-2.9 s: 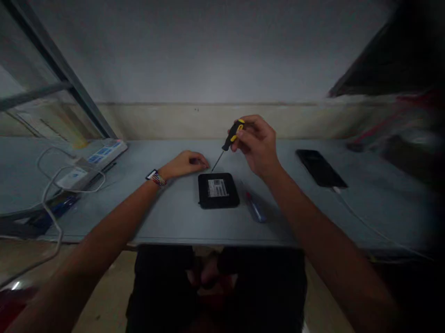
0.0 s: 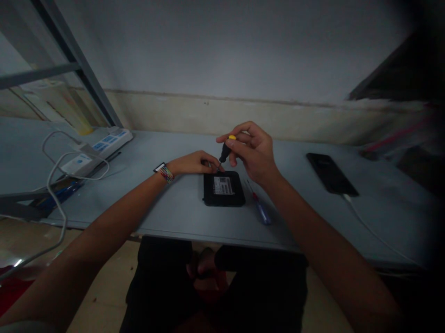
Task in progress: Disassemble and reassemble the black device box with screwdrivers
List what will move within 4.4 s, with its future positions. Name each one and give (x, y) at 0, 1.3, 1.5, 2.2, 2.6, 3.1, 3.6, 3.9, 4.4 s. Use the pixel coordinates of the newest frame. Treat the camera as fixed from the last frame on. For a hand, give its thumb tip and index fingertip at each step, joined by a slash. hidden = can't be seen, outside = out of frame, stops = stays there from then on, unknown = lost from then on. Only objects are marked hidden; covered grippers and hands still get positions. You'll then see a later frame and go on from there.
right hand: (224, 140)/(231, 135) (220, 133)/(217, 131) (218, 133)/(220, 134) (215, 139)/(224, 138) (220, 135)/(218, 137) (220, 133)/(220, 137) (223, 132)/(219, 133) (218, 135)/(232, 139) (222, 135)/(231, 139)

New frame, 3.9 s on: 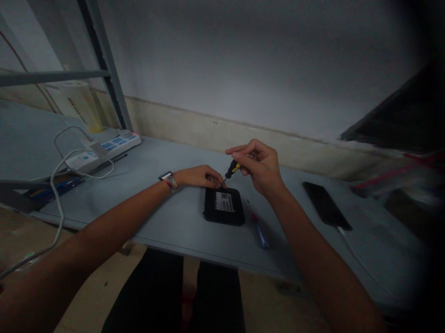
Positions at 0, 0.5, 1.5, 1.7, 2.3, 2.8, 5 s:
left hand: (218, 187)/(226, 189) (218, 189)/(226, 189) (219, 188)/(226, 189) (219, 188)/(226, 189) (219, 188)/(226, 189) (218, 189)/(225, 189) (189, 146)/(192, 146)
right hand: (228, 154)/(240, 159) (232, 154)/(239, 159) (228, 157)/(228, 155) (224, 158)/(238, 158) (229, 155)/(231, 151) (231, 155)/(230, 151) unknown

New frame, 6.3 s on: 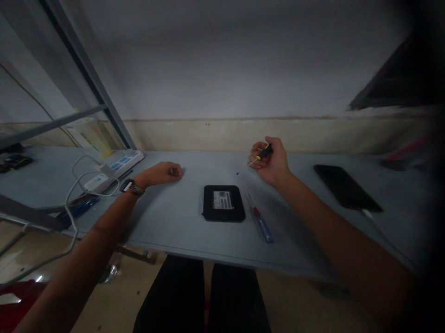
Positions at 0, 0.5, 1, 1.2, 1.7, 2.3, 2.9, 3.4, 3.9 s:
black and yellow screwdriver: (263, 154) (258, 161) (256, 159) (253, 159) (250, 156) (243, 158) stops
tiny black screw: (237, 173) (237, 173) (237, 173) (236, 166) (234, 149) (221, 161) (220, 165) stops
left hand: (178, 179)/(180, 178) (179, 180)/(179, 180) (177, 177)/(176, 176) (179, 175)/(177, 173) (212, 163)/(214, 163) stops
right hand: (263, 134)/(258, 148) (257, 145)/(255, 157) (254, 146)/(253, 156) (251, 148)/(253, 156) (251, 151)/(255, 154) (251, 145)/(249, 156) (247, 147)/(247, 158) stops

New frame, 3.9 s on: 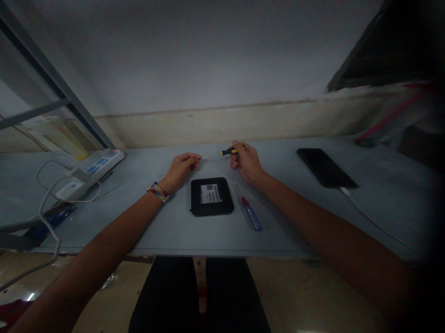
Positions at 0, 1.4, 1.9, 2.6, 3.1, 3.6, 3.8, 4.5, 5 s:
black and yellow screwdriver: (227, 152) (226, 147) (227, 146) (226, 146) (225, 144) (235, 141) (236, 152) (226, 163) (224, 166)
tiny black screw: (201, 159) (199, 158) (199, 159) (198, 159) (199, 159) (201, 173) hidden (184, 208) (183, 210)
left hand: (198, 159)/(201, 158) (201, 160)/(198, 158) (201, 161)/(198, 157) (200, 160)/(198, 159) (201, 161)/(198, 159) (199, 161)/(202, 159) (208, 172)/(211, 174) (213, 184)/(219, 184) (213, 185)/(219, 185)
right hand: (231, 137)/(232, 149) (229, 141)/(236, 141) (231, 141)/(237, 140) (234, 137)/(238, 138) (235, 136)/(240, 139) (244, 122)/(246, 130) (238, 128)/(236, 133) (224, 146)/(224, 145) (222, 148)/(221, 148)

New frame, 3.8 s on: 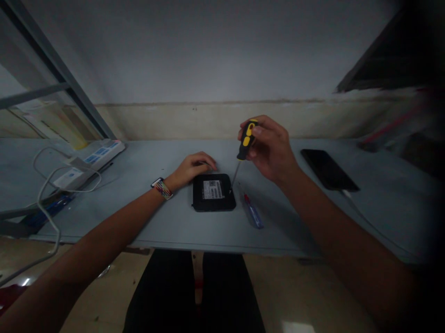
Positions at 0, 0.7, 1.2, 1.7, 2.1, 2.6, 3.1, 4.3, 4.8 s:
black and yellow screwdriver: (244, 148) (233, 159) (231, 161) (230, 163) (229, 165) (229, 167) (229, 172) (233, 177) (232, 177)
tiny black screw: (230, 191) (225, 197) (225, 199) (225, 199) (225, 197) (225, 197) (223, 197) hidden hidden
left hand: (211, 167)/(215, 170) (215, 180)/(222, 181) stops
right hand: (249, 123)/(245, 128) (233, 141)/(231, 140) (229, 144)/(228, 143) (229, 148)/(227, 146) (227, 150)/(225, 148) (228, 153)/(226, 149) (229, 163)/(225, 159) (243, 159)/(234, 162) (244, 162)/(229, 161)

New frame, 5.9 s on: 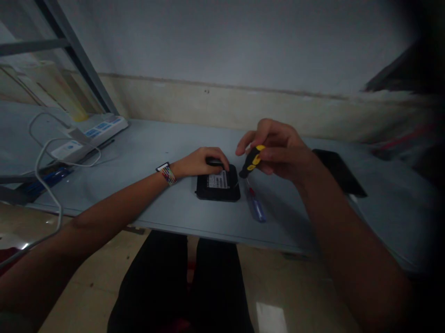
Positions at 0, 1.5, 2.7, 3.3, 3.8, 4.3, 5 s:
right hand: (257, 152)/(257, 147) (260, 148)/(254, 147) (259, 155)/(257, 151) (260, 147)/(256, 148) stops

